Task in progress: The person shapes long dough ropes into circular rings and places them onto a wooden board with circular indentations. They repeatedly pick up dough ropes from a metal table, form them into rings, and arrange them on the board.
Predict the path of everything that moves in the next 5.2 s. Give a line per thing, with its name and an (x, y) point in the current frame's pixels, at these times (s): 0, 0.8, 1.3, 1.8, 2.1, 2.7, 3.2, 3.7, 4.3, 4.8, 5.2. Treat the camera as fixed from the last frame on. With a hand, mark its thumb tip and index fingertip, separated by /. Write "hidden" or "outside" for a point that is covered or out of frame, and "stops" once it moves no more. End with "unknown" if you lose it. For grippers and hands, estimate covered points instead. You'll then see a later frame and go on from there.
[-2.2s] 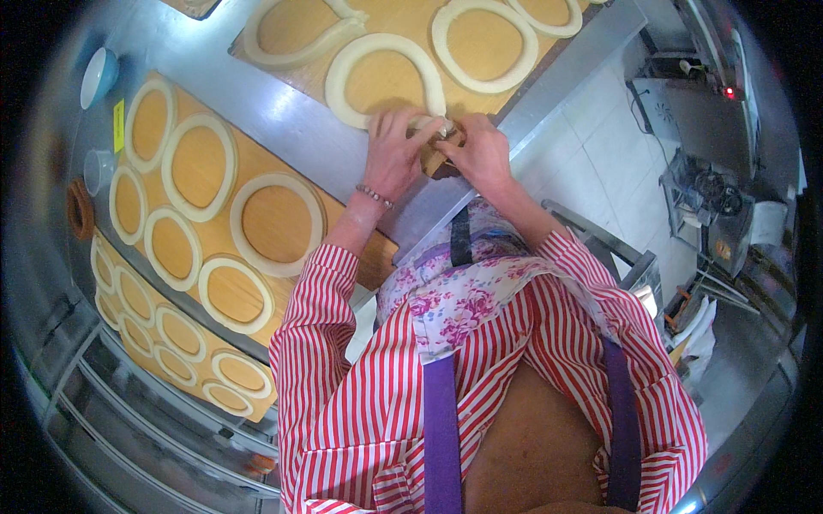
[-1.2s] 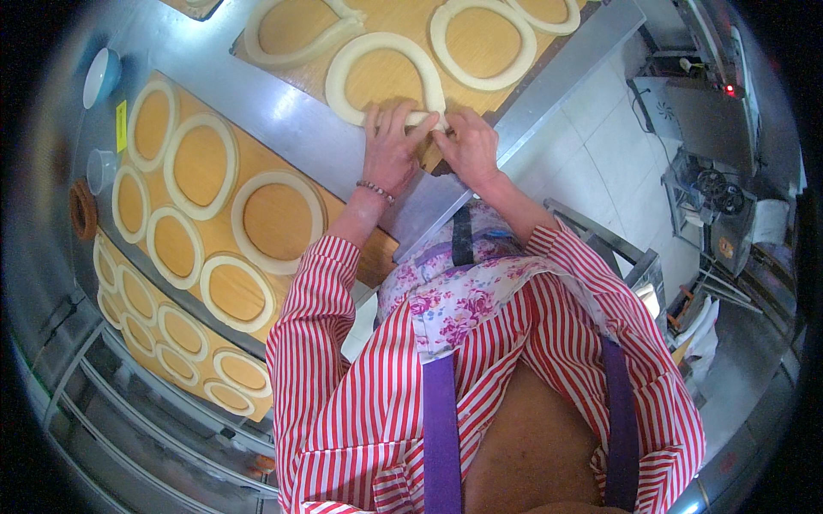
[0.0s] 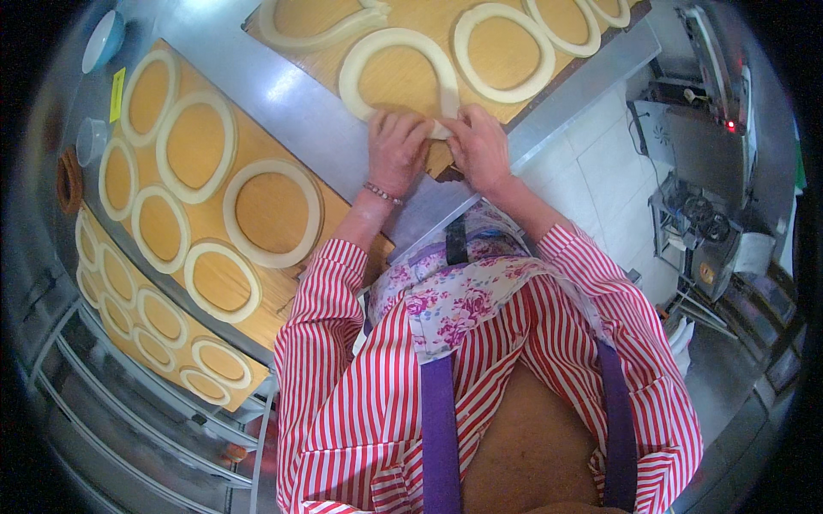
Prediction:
dough ring with pinched ends: (399, 81) (408, 62) hidden hidden hidden hidden (468, 136) (407, 87) (396, 90) (393, 78) (398, 68)
left hand: (424, 140)/(431, 123) (411, 131)/(417, 106) (527, 174)/(537, 145) (588, 309)/(602, 303) (565, 308)/(582, 303) (528, 306)/(546, 298) (480, 207)/(504, 186) (436, 140)/(438, 118) (434, 150)/(435, 131) (424, 139)/(428, 117) (423, 130)/(430, 112)
right hand: (453, 140)/(444, 120) (496, 194)/(502, 182) (571, 366)/(572, 367) (534, 429)/(538, 435) (528, 426)/(532, 429) (544, 436)/(550, 434) (595, 335)/(608, 317) (473, 162)/(460, 126) (458, 158)/(447, 126) (448, 144)/(464, 120) (446, 132)/(457, 118)

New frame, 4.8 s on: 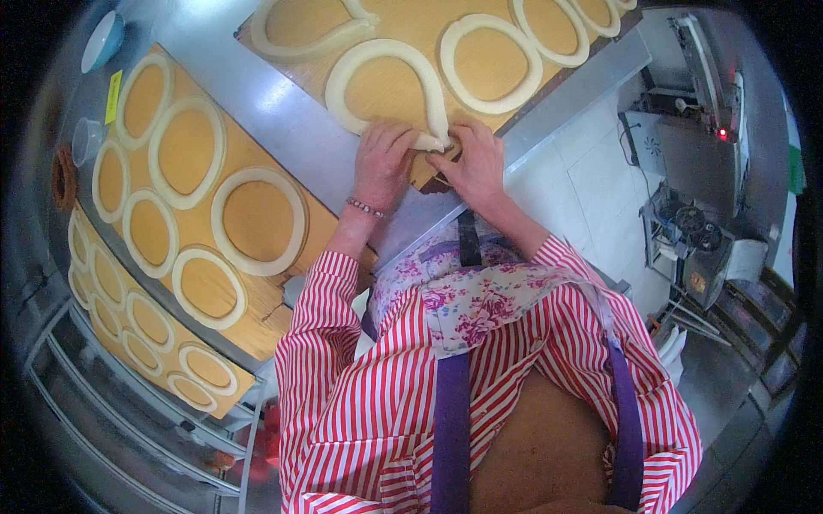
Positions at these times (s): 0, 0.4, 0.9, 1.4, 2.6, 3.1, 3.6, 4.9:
dough ring with pinched ends: (386, 93) (392, 82) (394, 83) (396, 80) (394, 81) (393, 83) (389, 90) (361, 77)
left hand: (414, 151)/(419, 130) (413, 143)/(420, 126) (419, 153)/(437, 127) (424, 153)/(449, 128) (415, 153)/(445, 127) (423, 149)/(446, 127) (394, 143)/(397, 111) (344, 81)/(318, 64)
right hand: (437, 157)/(453, 134) (435, 145)/(446, 132) (437, 147)/(445, 131) (438, 146)/(446, 129) (452, 141)/(454, 133) (441, 148)/(450, 132) (431, 148)/(446, 132) (421, 62)/(413, 29)

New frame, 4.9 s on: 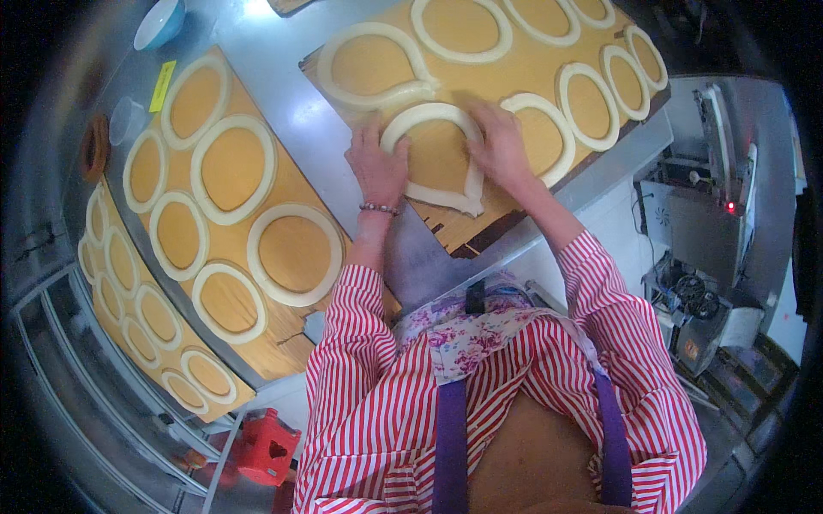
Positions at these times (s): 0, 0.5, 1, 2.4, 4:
dough ring with pinched ends: (432, 155) (460, 159) (467, 155) (620, 186) hidden
left hand: (402, 142)/(382, 120) (373, 176)/(359, 155) (374, 169)/(362, 150) (679, 266)/(687, 246) unknown
right hand: (474, 140)/(473, 108) (477, 228)/(486, 207) (466, 216)/(480, 207) (645, 277)/(650, 267) (675, 374)/(673, 378)

